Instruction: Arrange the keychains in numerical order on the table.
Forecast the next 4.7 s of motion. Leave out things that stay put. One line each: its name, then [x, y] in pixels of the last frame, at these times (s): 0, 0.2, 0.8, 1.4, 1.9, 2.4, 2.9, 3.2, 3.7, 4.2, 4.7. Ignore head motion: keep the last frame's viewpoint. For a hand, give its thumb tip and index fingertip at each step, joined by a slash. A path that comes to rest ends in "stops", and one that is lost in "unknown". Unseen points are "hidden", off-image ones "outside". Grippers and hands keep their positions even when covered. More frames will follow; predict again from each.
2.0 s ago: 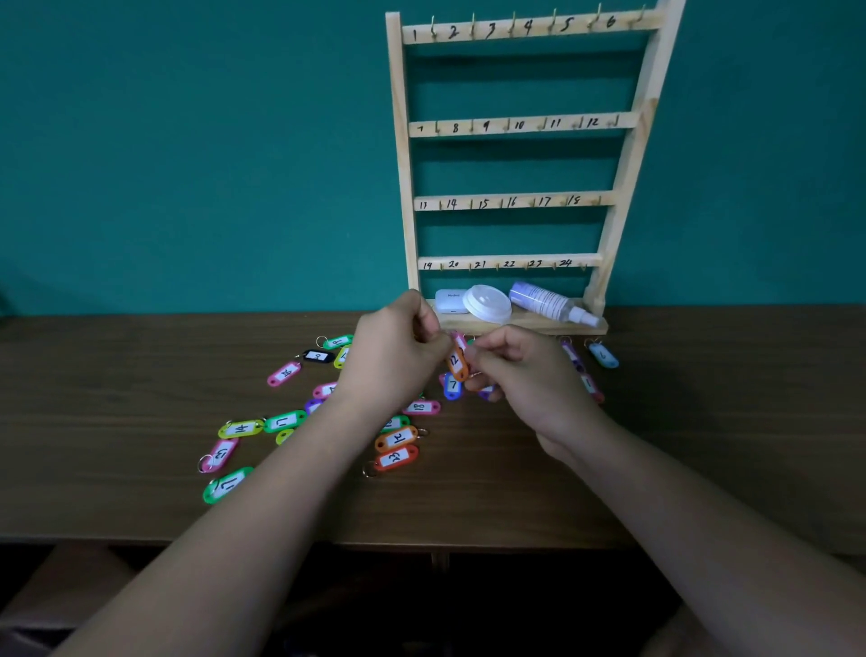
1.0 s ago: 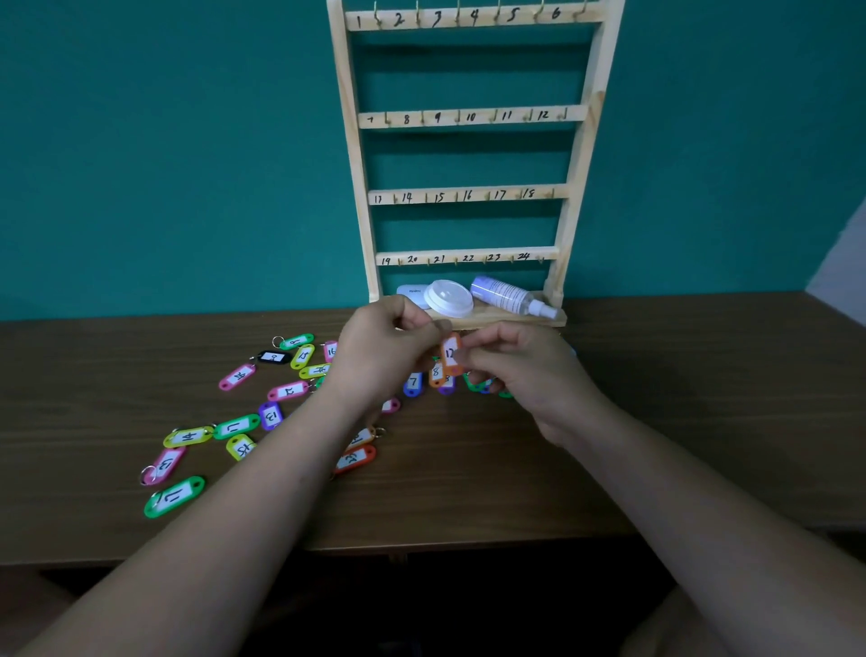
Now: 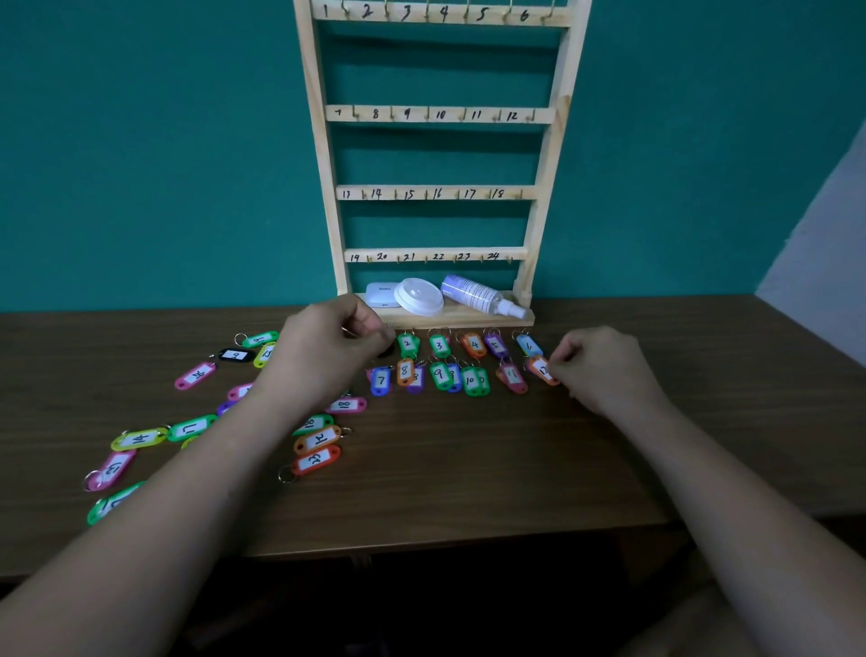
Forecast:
purple key tag 13: [226, 408] [226, 408] [226, 408] [226, 408] [226, 408] [226, 408] [228, 418] [225, 424] [220, 433] [229, 429] [239, 425]
left hand: [388, 331]/[378, 339] [372, 328]/[364, 336] [296, 351]/[293, 355] [224, 393]/[218, 381] [158, 425]/[157, 411] [194, 441]/[194, 415] [231, 424]/[235, 406] [236, 422]/[229, 409] [230, 421]/[227, 414] [238, 427]/[237, 416] [255, 398]/[241, 395]
right hand: [550, 361]/[548, 361] [546, 365]/[549, 364] [431, 379]/[428, 373] [331, 417]/[325, 414] [289, 444]/[288, 439] [264, 457]/[263, 455] [270, 442]/[267, 442] [276, 437]/[271, 437] [284, 430]/[278, 427] [287, 427]/[282, 425] [274, 419]/[281, 399]

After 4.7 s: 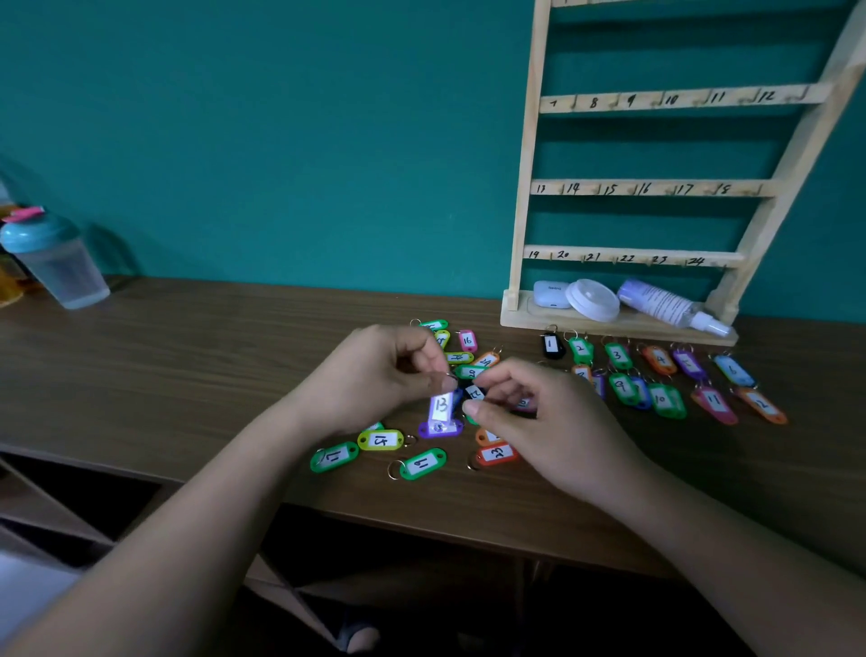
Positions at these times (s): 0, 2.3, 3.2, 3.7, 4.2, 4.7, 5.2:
purple key tag 13: [441, 408] [510, 417] [537, 397] [584, 423] hidden hidden hidden
pink key tag 13: hidden [346, 403] [525, 396] [580, 421] [579, 428] [571, 423] [563, 424]
left hand: [453, 385]/[441, 380] [351, 397]/[358, 384] [521, 374]/[502, 371] [578, 400]/[561, 391] [569, 409]/[568, 400] [560, 405]/[562, 393] [531, 374]/[527, 356]
right hand: [471, 408]/[475, 390] [503, 400]/[496, 399] [541, 390]/[544, 381] [582, 410]/[590, 405] [566, 450]/[588, 430] [561, 435]/[587, 431] [545, 417]/[576, 418]

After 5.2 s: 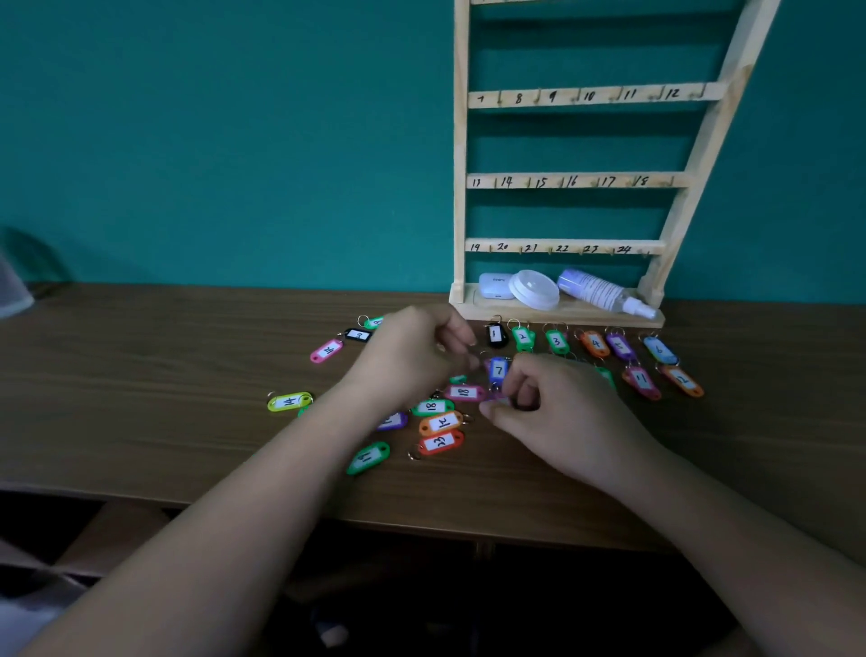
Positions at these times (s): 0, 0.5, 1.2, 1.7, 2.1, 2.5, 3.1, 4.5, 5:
left hand: [470, 364]/[466, 346] [348, 328]/[351, 325] [353, 329]/[355, 323] [345, 330]/[347, 320] [356, 366]/[357, 351] [335, 419]/[343, 391] [320, 401]/[326, 389] unknown
right hand: [483, 404]/[511, 403] [464, 376]/[467, 382] [465, 356]/[464, 365] [479, 363]/[470, 359] [474, 369]/[467, 363] [450, 395]/[444, 391] [420, 431]/[420, 413] [396, 437]/[395, 437] [412, 412]/[410, 417]

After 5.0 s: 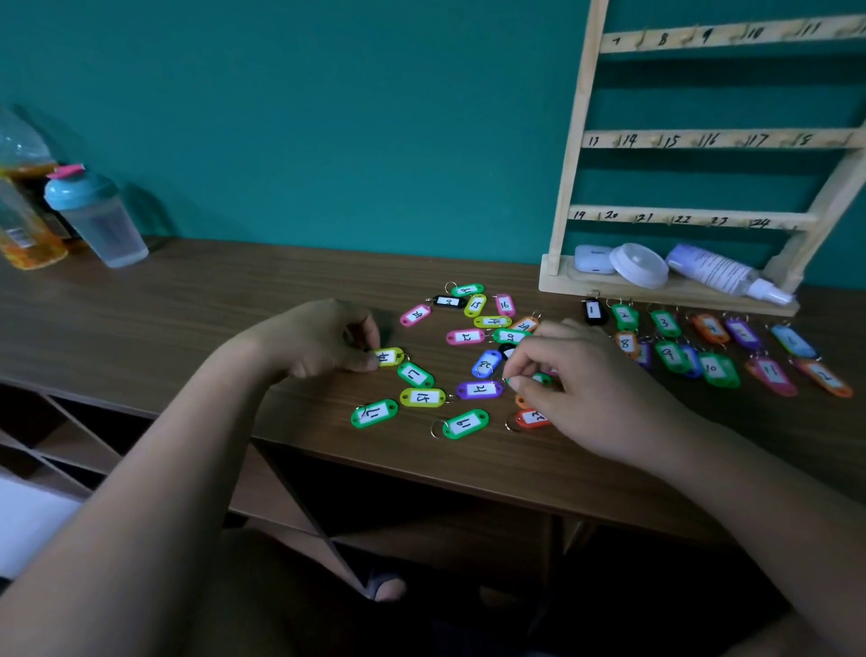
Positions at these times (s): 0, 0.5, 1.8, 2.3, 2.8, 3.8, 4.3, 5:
yellow key tag 14: [386, 358] [442, 332] [586, 350] [561, 364] [554, 363] [569, 359] [576, 354] [600, 345]
yellow key tag 15: [422, 397] [422, 397] [422, 397] [422, 397] [433, 389] [444, 383] stops
green key tag 17: [374, 413] [374, 413] [374, 413] [390, 408] [408, 402] [416, 399] stops
left hand: [376, 364]/[375, 351] [430, 333]/[428, 324] [410, 335]/[404, 324] unknown
right hand: [513, 382]/[512, 387] [525, 361]/[518, 353] [591, 343]/[592, 338] [563, 359]/[562, 352] [556, 358]/[556, 352] [573, 357]/[573, 352] [580, 351]/[576, 345] [606, 341]/[609, 330]

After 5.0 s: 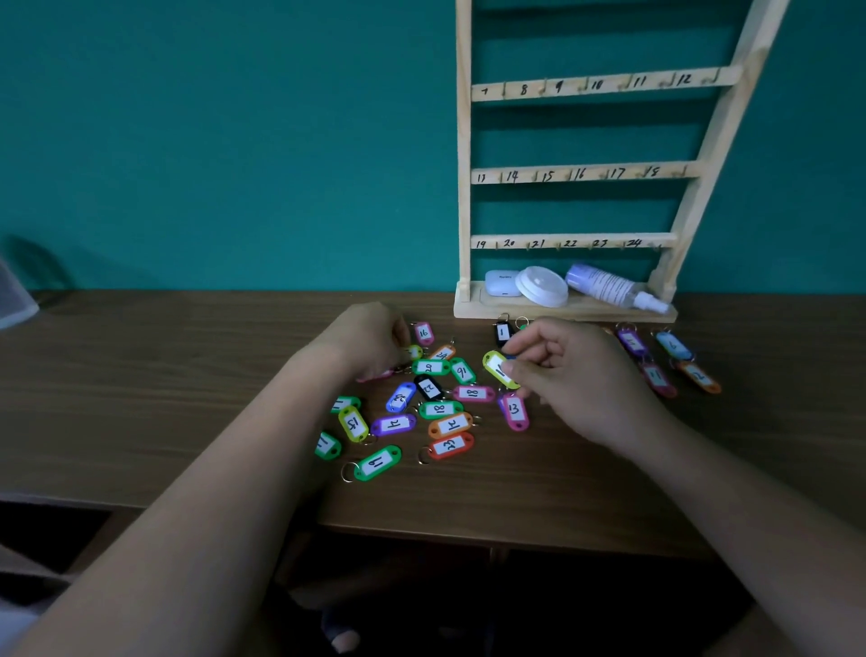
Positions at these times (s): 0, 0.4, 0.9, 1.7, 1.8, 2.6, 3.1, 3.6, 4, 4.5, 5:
yellow key tag 14: [501, 368] [514, 360] [517, 357] [559, 380] [561, 390] [555, 409] stops
yellow key tag 14: [410, 352] [405, 349] [499, 352] [557, 380] [559, 390] [553, 411] hidden hidden hidden hidden hidden
yellow key tag 15: [389, 340] [389, 340] [389, 340] [389, 340] [389, 340] [389, 340] hidden hidden hidden [432, 363] [435, 378]
left hand: [410, 351]/[405, 348] [399, 336]/[395, 341] [487, 347]/[481, 353] [554, 366]/[545, 358] [552, 377]/[548, 370] [546, 395]/[550, 382] [457, 330]/[457, 331] [394, 332]/[392, 327] [392, 327]/[392, 333] [438, 340]/[435, 335] [402, 373]/[400, 357]
right hand: [505, 364]/[506, 353] [524, 359]/[521, 349] [524, 360]/[527, 346] [566, 384]/[570, 368] [567, 396]/[577, 378] [560, 410]/[566, 402] [524, 377]/[529, 379] [487, 363]/[487, 365] [465, 360]/[467, 363] [439, 342]/[446, 337] [440, 364]/[436, 361]

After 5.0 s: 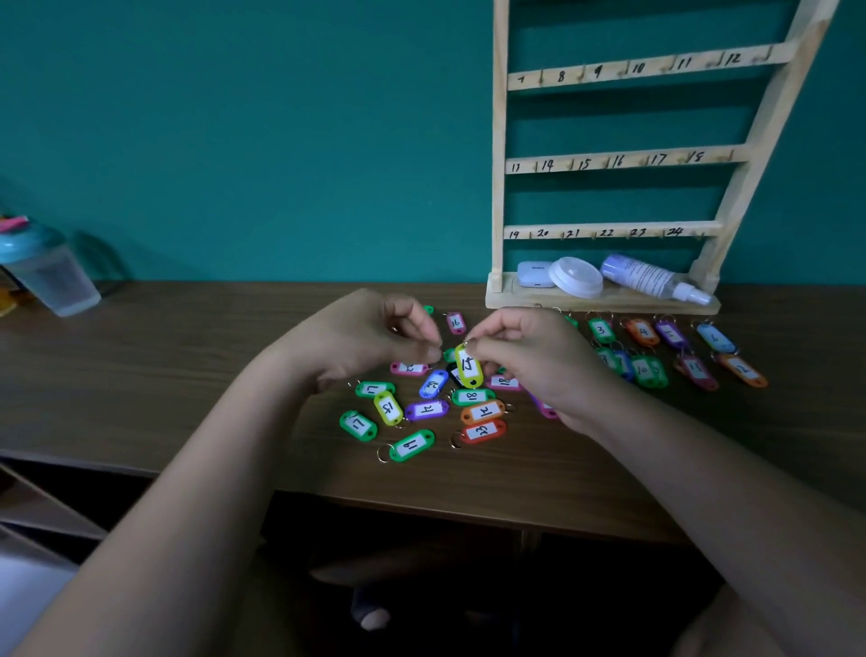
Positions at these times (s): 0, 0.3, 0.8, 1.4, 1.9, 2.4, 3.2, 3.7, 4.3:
yellow key tag 15: [468, 366] [466, 374] [463, 374] [516, 352] [570, 340] [632, 382] [626, 400] [633, 401] [621, 408]
yellow key tag 15: [388, 408] [389, 407] [388, 399] [504, 352] [568, 340] [633, 382] [627, 400] [633, 401] [621, 408]
left hand: [436, 360]/[434, 345] [389, 422]/[404, 396] [398, 396]/[389, 385] [499, 348]/[487, 349] [559, 334]/[546, 335] [624, 363]/[621, 353] [603, 364]/[598, 364] [531, 323]/[522, 327] [465, 315]/[454, 311]
right hand: [474, 352]/[470, 349] [466, 355]/[462, 352] [462, 358]/[463, 351] [521, 337]/[520, 325] [578, 332]/[578, 320] [628, 378]/[633, 361] [626, 394]/[625, 385] [633, 385]/[624, 375] [589, 357]/[583, 355]

